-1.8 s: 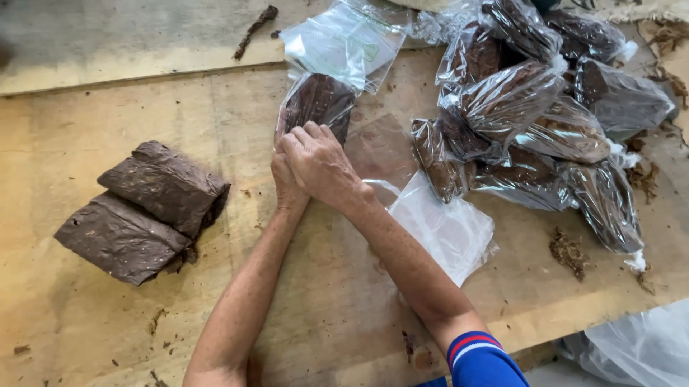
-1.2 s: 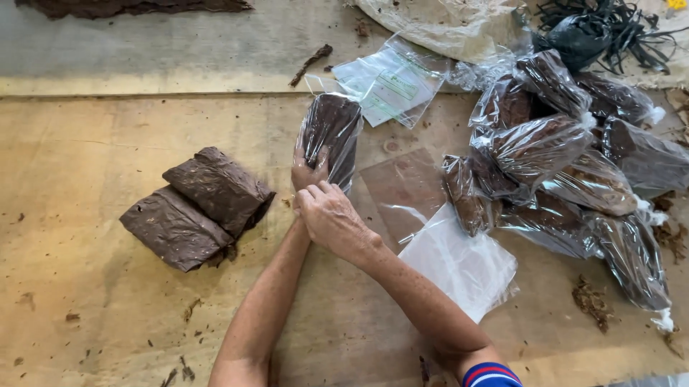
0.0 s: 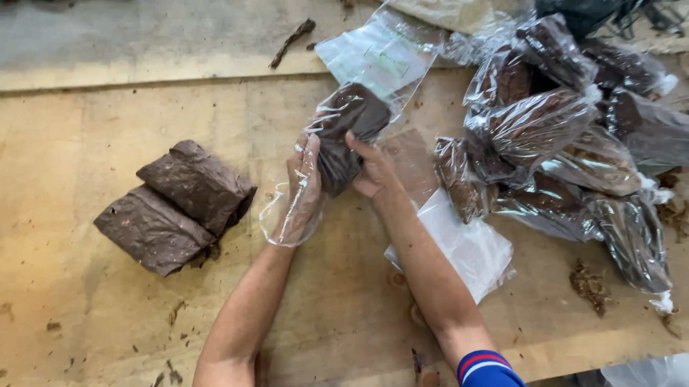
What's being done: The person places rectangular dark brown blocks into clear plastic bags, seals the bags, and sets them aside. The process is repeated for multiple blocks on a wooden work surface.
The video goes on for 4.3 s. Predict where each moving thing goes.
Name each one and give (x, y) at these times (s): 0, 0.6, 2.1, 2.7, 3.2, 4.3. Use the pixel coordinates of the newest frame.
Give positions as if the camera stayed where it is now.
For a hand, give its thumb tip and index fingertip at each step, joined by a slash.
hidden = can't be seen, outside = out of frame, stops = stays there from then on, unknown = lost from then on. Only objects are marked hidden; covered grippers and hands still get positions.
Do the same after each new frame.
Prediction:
dark brown block: (347, 131) (416, 114) (333, 138) (341, 148) (340, 156) (340, 249)
clear plastic bag: (334, 148) (388, 119) (353, 169) (362, 171) (364, 164) (361, 229)
left hand: (322, 132)/(325, 119) (310, 134)/(310, 123) (316, 80)/(316, 72) (361, 127)/(348, 108) (398, 225)/(394, 124) (353, 164)/(352, 170)
right hand: (346, 129)/(336, 122) (415, 99)/(408, 104) (319, 133)/(336, 86) (375, 157)/(383, 140) (395, 136)/(410, 141) (377, 188)/(366, 190)

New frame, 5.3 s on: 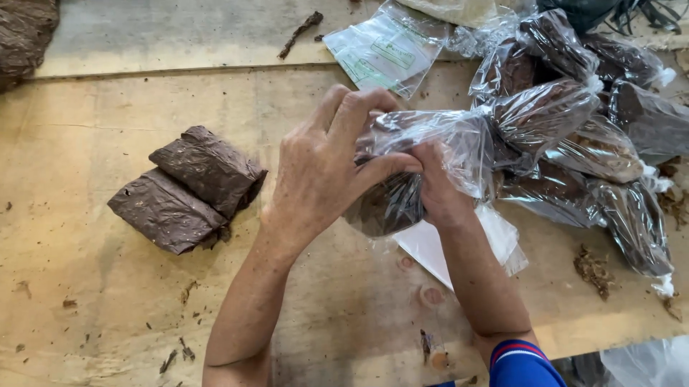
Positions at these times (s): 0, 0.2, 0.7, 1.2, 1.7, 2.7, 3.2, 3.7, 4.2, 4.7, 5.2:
dark brown block: (385, 199) (386, 214) (368, 220) (398, 236) (389, 258) (434, 224) (438, 218) (429, 128) (413, 220) (379, 180) (385, 147)
clear plastic bag: (415, 172) (412, 188) (360, 185) (391, 227) (385, 249) (435, 211) (439, 204) (432, 134) (410, 217) (381, 174) (395, 134)
left hand: (414, 160)/(389, 104) (397, 136)/(393, 137) (368, 180)/(355, 160) (454, 237)/(431, 161) (424, 167)/(372, 190) (399, 184)/(410, 167) (417, 194)/(400, 208) (478, 253)/(490, 261) (439, 183)/(457, 171) (407, 119)/(403, 95) (405, 121)/(399, 113)
right hand: (428, 136)/(386, 102) (447, 184)/(349, 185) (362, 170)/(352, 188) (388, 201)/(397, 189) (373, 231)/(346, 203) (420, 206)/(417, 196) (435, 208)/(447, 183) (499, 210)/(516, 194) (455, 208)/(455, 196) (425, 127)/(412, 112) (411, 118)/(404, 116)

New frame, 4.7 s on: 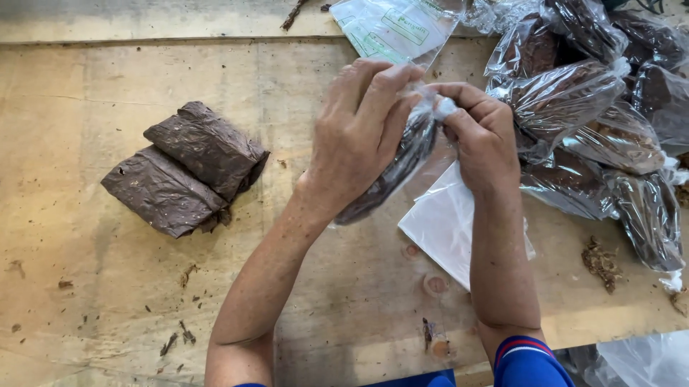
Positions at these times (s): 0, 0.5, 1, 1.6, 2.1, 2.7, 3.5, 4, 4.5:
dark brown block: (388, 167) (396, 130) (383, 128) (398, 130) (402, 136) (435, 143) (518, 103) (622, 55) (622, 55)
clear plastic bag: (393, 161) (406, 116) (391, 120) (403, 122) (401, 132) (434, 140) (518, 102) (622, 55) (622, 55)
clear plastic bag: (419, 128) (419, 128) (419, 128) (419, 128) (419, 128) (419, 128) (419, 128) (421, 137) (412, 157)
left hand: (419, 99)/(417, 72) (417, 101)/(411, 92) (395, 99)/(390, 95) (408, 98)/(398, 105) (363, 75)/(358, 72) (353, 46)/(332, 52) (374, 76)/(365, 76) (386, 79)/(374, 79) (399, 143)/(381, 74)
right hand: (437, 109)/(424, 92) (422, 99)/(415, 97) (405, 106)/(403, 104) (416, 92)/(409, 104) (382, 119)/(396, 70) (430, 119)/(430, 118) (600, 47)/(600, 44) (427, 184)/(421, 160) (488, 95)/(489, 86)

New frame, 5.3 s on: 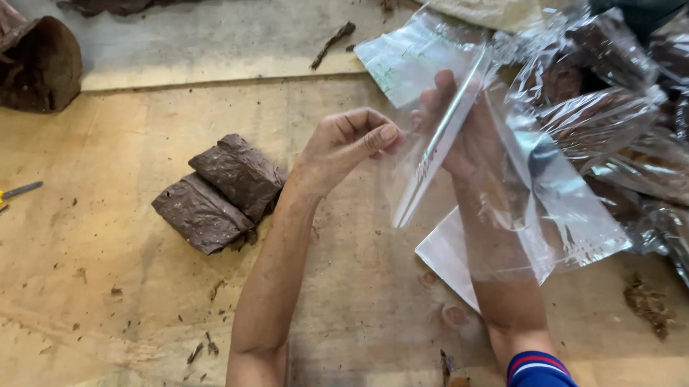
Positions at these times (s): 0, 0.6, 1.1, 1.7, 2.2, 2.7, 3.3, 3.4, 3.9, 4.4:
clear plastic bag: (452, 151) (406, 155) (401, 155) (404, 136) (390, 142) (366, 137) (365, 138) (363, 138) (375, 140) (383, 136)
clear plastic bag: (533, 193) (407, 174) (416, 178) hidden hidden (482, 185) (431, 303) stops
left hand: (392, 127)/(400, 129) (378, 109)/(368, 126) (391, 124)/(370, 115) (359, 103)/(350, 105) (329, 110)/(323, 122) (322, 105)/(326, 121) (328, 110)/(323, 114) (333, 108)/(326, 116) (361, 116)/(359, 112) (385, 127)/(370, 127)
right hand: (481, 88)/(466, 77) (441, 105)/(426, 95) (412, 105)/(434, 97) unknown

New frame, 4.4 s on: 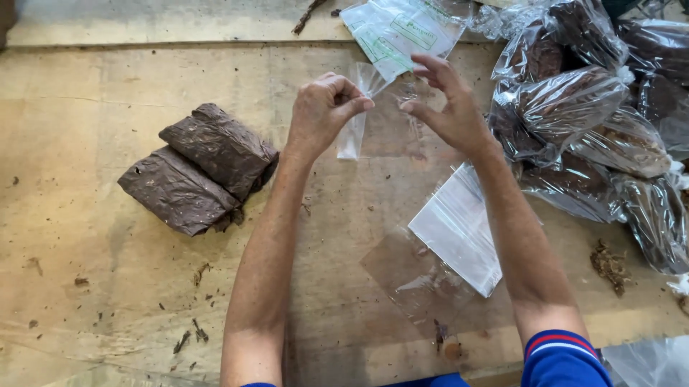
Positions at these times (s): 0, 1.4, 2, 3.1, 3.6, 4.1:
clear plastic bag: (379, 113) (373, 111) (365, 106) (369, 107) (376, 93) (357, 86)
left hand: (374, 105)/(358, 104) (373, 85)/(364, 87) (369, 78)/(354, 81) (325, 71)/(331, 73) (331, 106)/(346, 63) (230, 109)/(200, 75)
right hand: (400, 106)/(413, 57) (393, 61)/(399, 52) (383, 71)/(383, 76) (373, 108)/(391, 97) (396, 116)/(393, 68) (387, 99)/(372, 82)

